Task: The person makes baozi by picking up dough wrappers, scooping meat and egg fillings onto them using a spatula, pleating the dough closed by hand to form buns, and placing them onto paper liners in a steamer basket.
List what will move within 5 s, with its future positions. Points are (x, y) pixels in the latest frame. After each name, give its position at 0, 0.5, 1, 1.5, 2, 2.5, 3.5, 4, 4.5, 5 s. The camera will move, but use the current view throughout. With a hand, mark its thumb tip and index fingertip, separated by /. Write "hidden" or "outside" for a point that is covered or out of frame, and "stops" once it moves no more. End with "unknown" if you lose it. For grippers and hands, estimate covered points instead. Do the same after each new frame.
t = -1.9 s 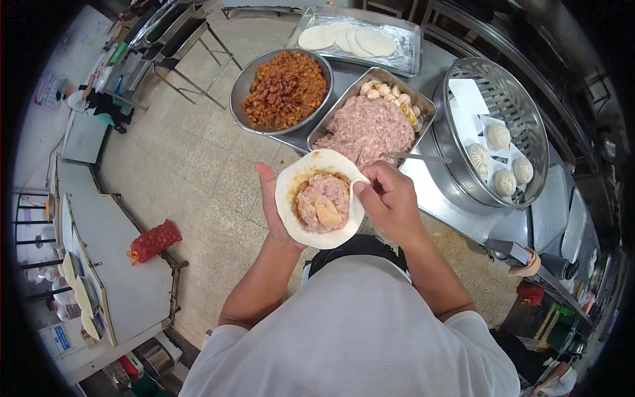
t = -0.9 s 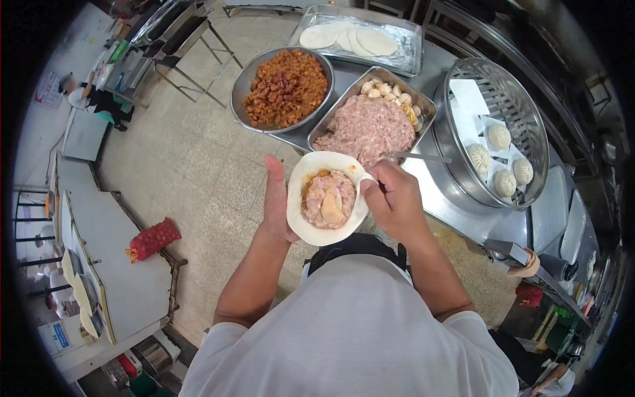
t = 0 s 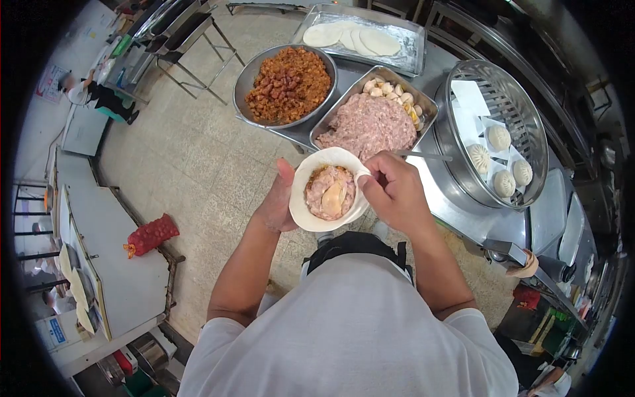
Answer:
white filled baozi bun: (329, 190) (329, 188) (329, 190) (330, 185) (331, 185) (331, 187) (329, 185) (319, 189) (322, 194) (319, 199)
left hand: (271, 158)/(338, 162) (274, 164)/(339, 164) (294, 179)/(336, 166) (328, 184)/(338, 163) (338, 185)/(343, 163) (340, 187)/(345, 168) (314, 144)/(344, 163) (264, 163)/(324, 154) (267, 170)/(331, 158) (261, 176)/(327, 158)
right hand: (365, 180)/(369, 176) (361, 179)/(366, 173) (360, 179)/(365, 175) (356, 177)/(359, 171) (355, 178)/(359, 173) (351, 181)/(355, 176) (353, 178)/(359, 178) (343, 177)/(346, 173) (349, 182)/(355, 179) (348, 184)/(350, 180)

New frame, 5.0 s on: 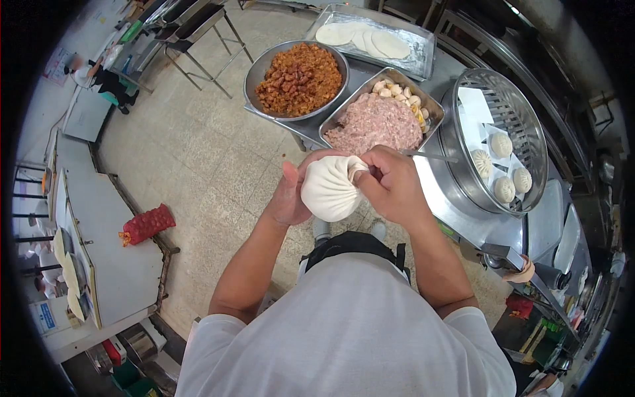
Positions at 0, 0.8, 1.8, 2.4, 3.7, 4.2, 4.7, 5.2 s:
white filled baozi bun: (332, 188) (330, 181) (329, 184) (322, 183) (286, 183) (335, 210) (324, 202) (276, 158)
left hand: (277, 160)/(340, 150) (281, 149)/(340, 165) (285, 145)/(350, 165) (277, 147)/(342, 154) (245, 152)/(304, 147) (292, 172)/(355, 173) (290, 160)/(348, 168) (257, 124)/(305, 129)
right hand: (362, 174)/(363, 171) (357, 176)/(366, 178) (357, 186)/(361, 182) (352, 191)/(350, 177) (314, 203)/(313, 185) (357, 224)/(356, 210) (338, 219)/(337, 207) (287, 165)/(286, 148)

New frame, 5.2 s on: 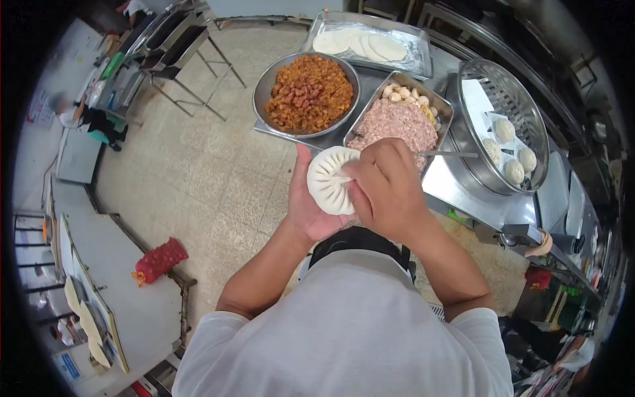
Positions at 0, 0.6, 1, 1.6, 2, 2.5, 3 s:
white filled baozi bun: (335, 181) (377, 187) (434, 207) (456, 206) (464, 166) (460, 185) (507, 185)
left hand: (300, 146)/(356, 147) (339, 146)/(400, 158) (394, 171)/(444, 174) (414, 175)/(459, 173) (424, 142)/(446, 129) (435, 148)/(456, 151) (497, 182)/(489, 160)
right hand: (354, 187)/(354, 170) (396, 198)/(395, 184) (450, 216)/(452, 203) (473, 210)/(477, 198) (505, 151)/(471, 129) (455, 207)/(467, 158) (533, 190)/(504, 160)

